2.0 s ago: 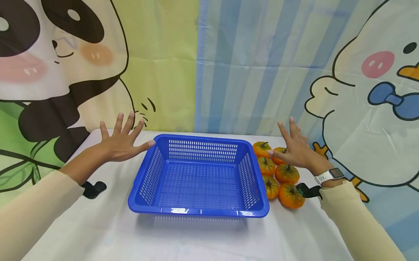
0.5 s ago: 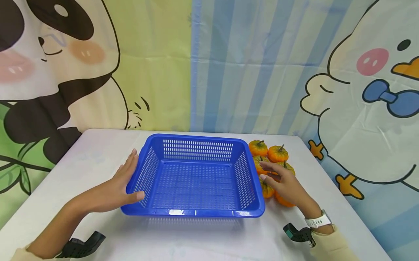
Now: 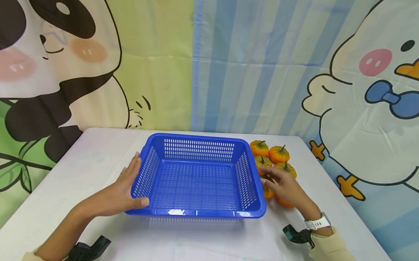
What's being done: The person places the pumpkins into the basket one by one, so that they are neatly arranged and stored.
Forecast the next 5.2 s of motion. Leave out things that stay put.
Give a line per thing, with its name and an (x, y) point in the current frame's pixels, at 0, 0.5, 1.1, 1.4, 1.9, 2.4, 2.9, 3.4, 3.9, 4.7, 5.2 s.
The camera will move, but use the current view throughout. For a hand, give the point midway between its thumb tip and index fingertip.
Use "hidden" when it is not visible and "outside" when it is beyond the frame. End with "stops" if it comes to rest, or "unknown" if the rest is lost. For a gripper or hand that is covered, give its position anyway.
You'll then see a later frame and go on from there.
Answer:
small orange pumpkin: (268, 190) (268, 190) (267, 188) (267, 189) (266, 189) (267, 185) (270, 182) (272, 175) (268, 170) (238, 166) (233, 165)
right hand: (260, 176) (260, 179) (259, 182) (260, 181) (260, 180) (263, 177) (270, 173) (273, 169) (269, 162) (238, 159) (231, 157)

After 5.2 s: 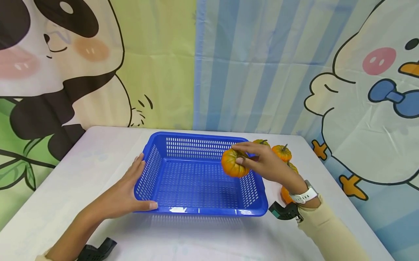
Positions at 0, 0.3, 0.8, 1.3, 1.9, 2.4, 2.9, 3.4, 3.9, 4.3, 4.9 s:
small orange pumpkin: (235, 163) (228, 160) (213, 158) (197, 162) (179, 169) (163, 180) (157, 188) (161, 193) stops
right hand: (233, 155) (226, 152) (210, 150) (192, 155) (172, 164) (154, 174) (151, 183) (155, 189) (158, 191) (159, 188) (163, 173)

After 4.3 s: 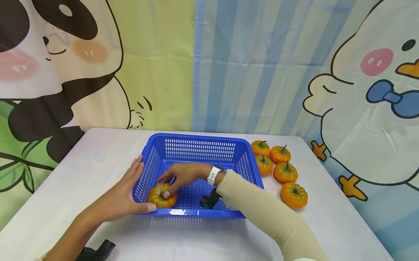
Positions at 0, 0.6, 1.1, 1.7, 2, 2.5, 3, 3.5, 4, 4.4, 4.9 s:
right hand: (158, 190) (162, 174) (170, 155) (195, 146) (211, 140) (236, 140) (258, 136) (264, 142) (264, 148) (262, 154) (262, 156)

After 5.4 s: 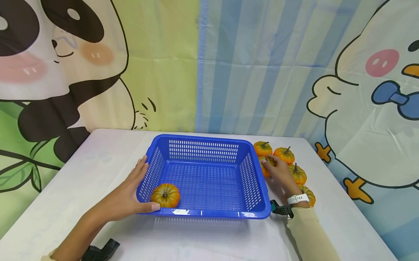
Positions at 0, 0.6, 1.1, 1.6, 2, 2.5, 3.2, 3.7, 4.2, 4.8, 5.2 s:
small orange pumpkin: (267, 167) (267, 167) (266, 166) (266, 163) (267, 158) (267, 146) (250, 133) (234, 135) (219, 138) (204, 143) (196, 149)
right hand: (264, 158) (265, 159) (264, 157) (265, 154) (267, 149) (271, 136) (250, 123) (233, 126) (217, 130) (201, 136) (192, 142)

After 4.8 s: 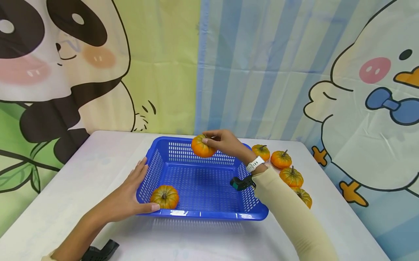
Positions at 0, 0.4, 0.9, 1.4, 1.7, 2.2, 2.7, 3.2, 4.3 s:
small orange pumpkin: (204, 146) (196, 151) (190, 159) (179, 166) (174, 170) (171, 173) stops
right hand: (200, 138) (192, 144) (184, 153) (173, 160) (167, 163) (163, 166) (163, 166) (164, 168) (163, 162)

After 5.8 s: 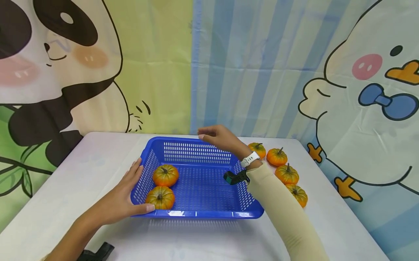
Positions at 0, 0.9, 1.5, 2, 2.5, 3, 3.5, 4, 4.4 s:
right hand: (196, 134) (224, 131) (242, 129) (257, 129) (262, 133) (265, 136) (264, 140) (261, 144) (261, 144)

